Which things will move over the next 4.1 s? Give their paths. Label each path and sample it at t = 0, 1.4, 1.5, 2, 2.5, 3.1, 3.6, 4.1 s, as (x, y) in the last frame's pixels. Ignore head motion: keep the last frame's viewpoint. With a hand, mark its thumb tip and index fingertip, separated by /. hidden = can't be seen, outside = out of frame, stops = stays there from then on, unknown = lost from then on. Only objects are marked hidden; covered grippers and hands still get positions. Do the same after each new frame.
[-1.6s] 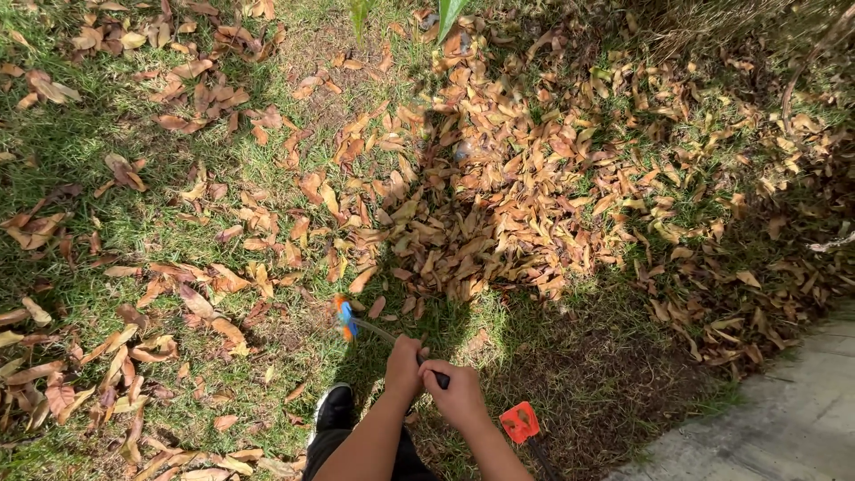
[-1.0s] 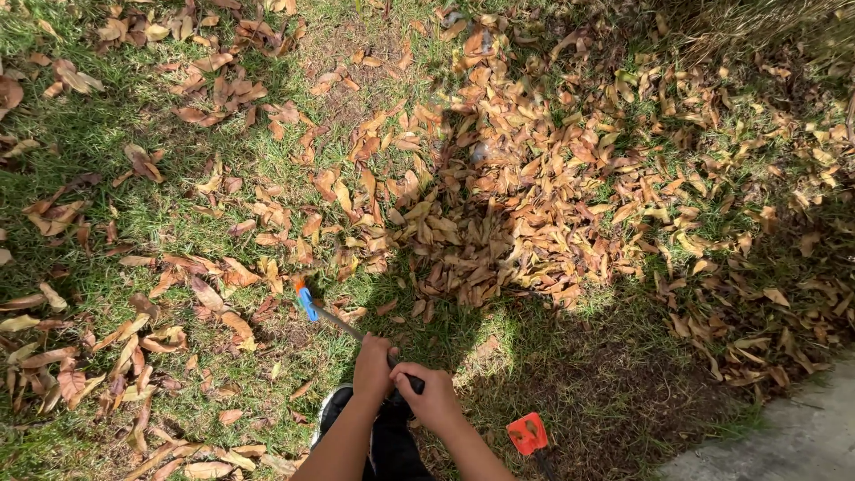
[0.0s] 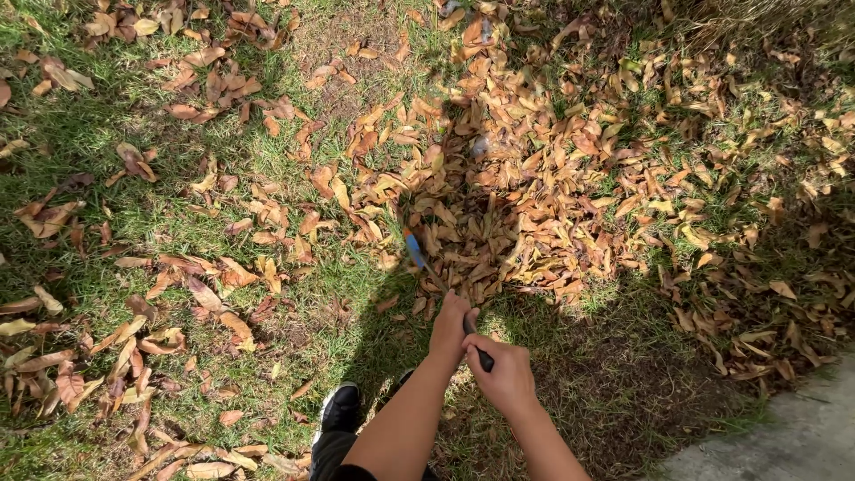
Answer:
broom with black handle and blue-orange head: (436, 282) (467, 285) (464, 280) (416, 380) (445, 319) (449, 302) (448, 267) (429, 324)
left hand: (473, 308)/(464, 317) (500, 320)/(492, 327) (502, 314)/(494, 318) (457, 350)/(449, 357) (497, 323)/(490, 334) (508, 315)/(502, 322) (494, 291)/(489, 299) (481, 327)/(475, 333)
right hand: (468, 347)/(466, 340) (499, 391)/(495, 383) (502, 387)/(496, 378) (456, 369)/(454, 368) (510, 350)/(506, 349) (528, 365)/(525, 360) (503, 352)/(503, 342) (490, 360)/(490, 352)

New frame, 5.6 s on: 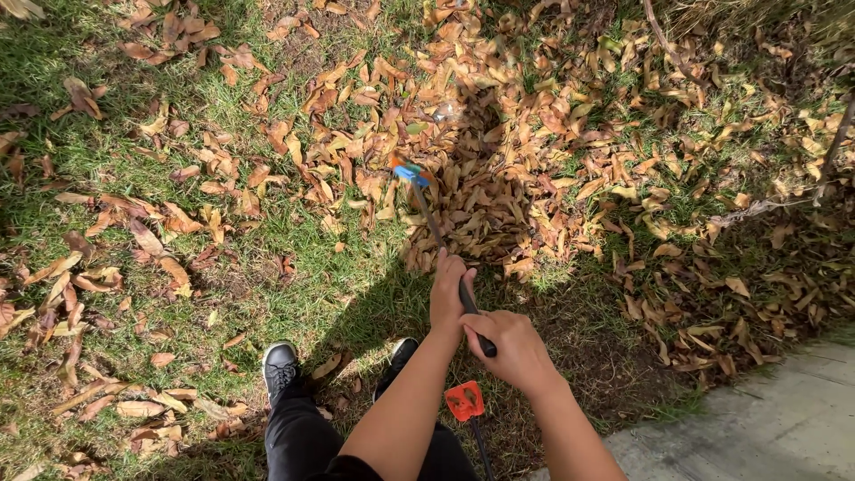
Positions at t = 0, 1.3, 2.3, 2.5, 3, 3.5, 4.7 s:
broom with black handle and blue-orange head: (434, 232) (485, 344) (480, 276) (490, 307) (472, 275) (495, 323) (440, 326)
left hand: (470, 266)/(459, 274) (518, 367)/(507, 366) (503, 332)/(501, 328) (521, 356)/(517, 338) (501, 340)/(499, 323) (522, 361)/(517, 360) (476, 357)/(472, 347)
right hand: (468, 331)/(466, 322) (523, 377)/(520, 368) (530, 372)/(524, 363) (561, 373)/(551, 368) (544, 376)/(534, 370) (542, 389)/(537, 384) (495, 364)/(488, 362)

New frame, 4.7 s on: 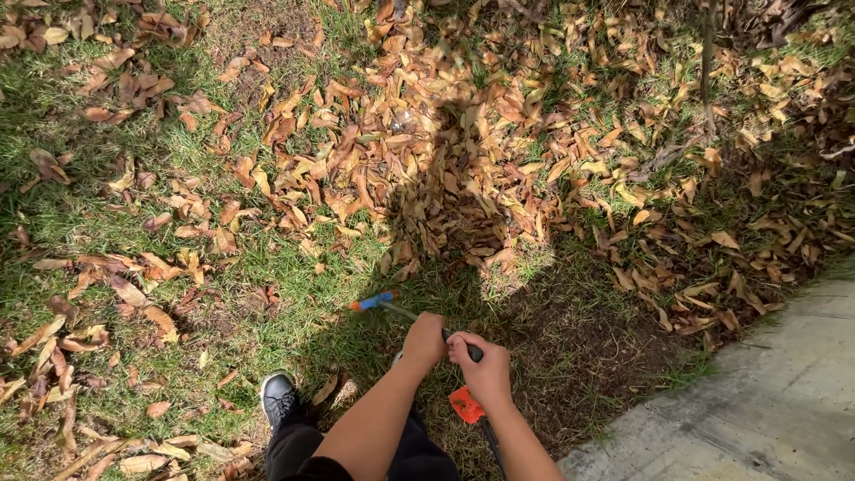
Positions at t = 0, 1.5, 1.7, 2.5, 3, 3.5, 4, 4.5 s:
broom with black handle and blue-orange head: (405, 313) (413, 245) (398, 265) (370, 317) (240, 471) outside (151, 477) (200, 401)
left hand: (448, 340)/(442, 331) (450, 255)/(445, 261) (451, 267)/(444, 273) (422, 306)/(429, 300) (327, 402)/(317, 397) (228, 457)/(228, 436) (239, 423)/(244, 410) (273, 370)/(289, 364)
right hand: (457, 340)/(451, 339) (436, 283)/(433, 270) (442, 285)/(439, 274) (383, 381)/(395, 368) outside outside outside (153, 464)/(169, 446)

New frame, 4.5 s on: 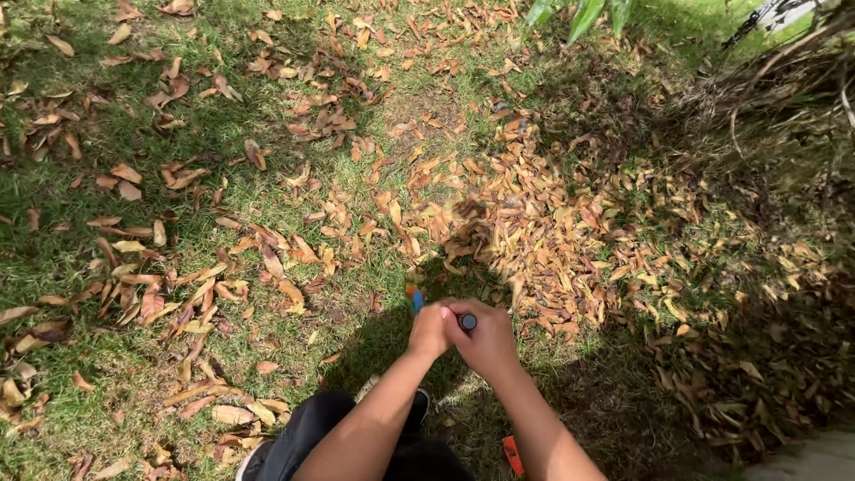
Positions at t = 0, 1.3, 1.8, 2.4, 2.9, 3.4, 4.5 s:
broom with black handle and blue-orange head: (421, 306) outside outside outside outside outside outside
left hand: (448, 310)/(454, 312) outside outside outside outside outside outside
right hand: (444, 313)/(448, 308) outside outside outside outside outside outside

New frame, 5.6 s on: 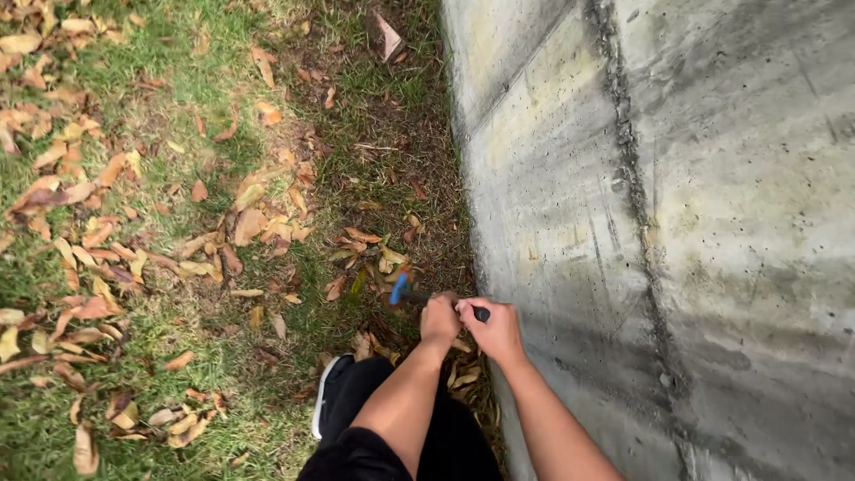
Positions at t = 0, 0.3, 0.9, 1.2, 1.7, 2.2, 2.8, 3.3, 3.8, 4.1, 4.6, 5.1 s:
broom with black handle and blue-orange head: (419, 299) (403, 277) (382, 263) (436, 278) (392, 266) (379, 266) (381, 271) (401, 289) (429, 261) (440, 276) (441, 281) (405, 236)
left hand: (462, 309)/(461, 307) (468, 280)/(461, 280) (443, 268)/(440, 270) (475, 278)/(472, 275) (461, 266)/(451, 265) (447, 264)/(440, 266) (444, 265)/(439, 269) (449, 284)/(447, 284) (478, 255)/(472, 255) (482, 286)/(476, 282) (487, 287)/(484, 281) (472, 246)/(465, 248)
right hand: (465, 308)/(466, 305) (505, 281)/(495, 287) (474, 277)/(464, 279) (481, 271)/(478, 269) (499, 258)/(488, 264) (479, 263)/(469, 266) (476, 262)/(468, 268) (466, 282)/(461, 283) (490, 252)/(488, 255) (484, 284)/(483, 281) (507, 267)/(500, 269) (512, 259)/(500, 262)

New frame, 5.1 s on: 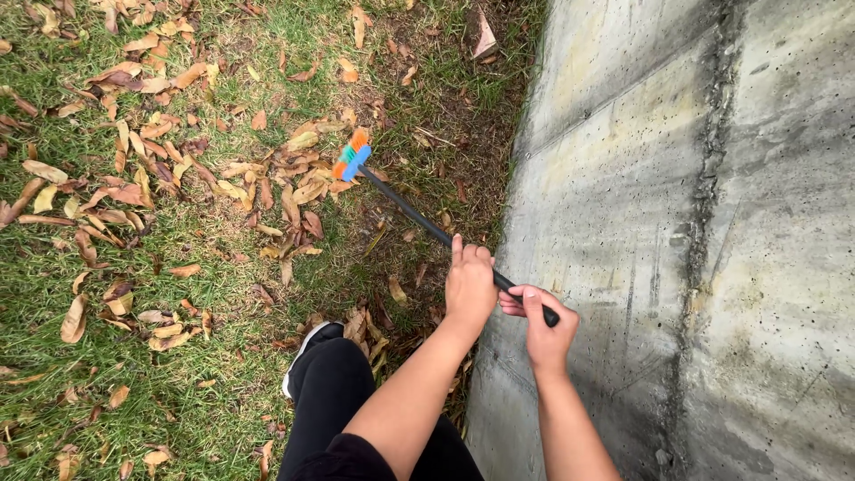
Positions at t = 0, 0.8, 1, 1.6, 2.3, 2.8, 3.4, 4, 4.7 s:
broom with black handle and blue-orange head: (427, 224) (453, 289) (439, 300) (444, 247) (412, 260) (441, 269) (484, 220) (434, 210) (424, 184)
left hand: (490, 259)/(483, 259) (500, 294)/(490, 296) (492, 308)/(483, 302) (485, 264)/(478, 278) (462, 276)/(458, 283) (476, 287)/(473, 293) (527, 248)/(520, 247) (501, 240)/(495, 242) (494, 209)/(484, 212)
right hand: (528, 288)/(514, 286) (514, 299)/(508, 300) (505, 309)/(500, 302) (488, 314)/(487, 303) (495, 318)/(490, 309) (490, 318)/(489, 311) (545, 260)/(544, 254) (545, 265)/(536, 261) (533, 228)/(523, 228)

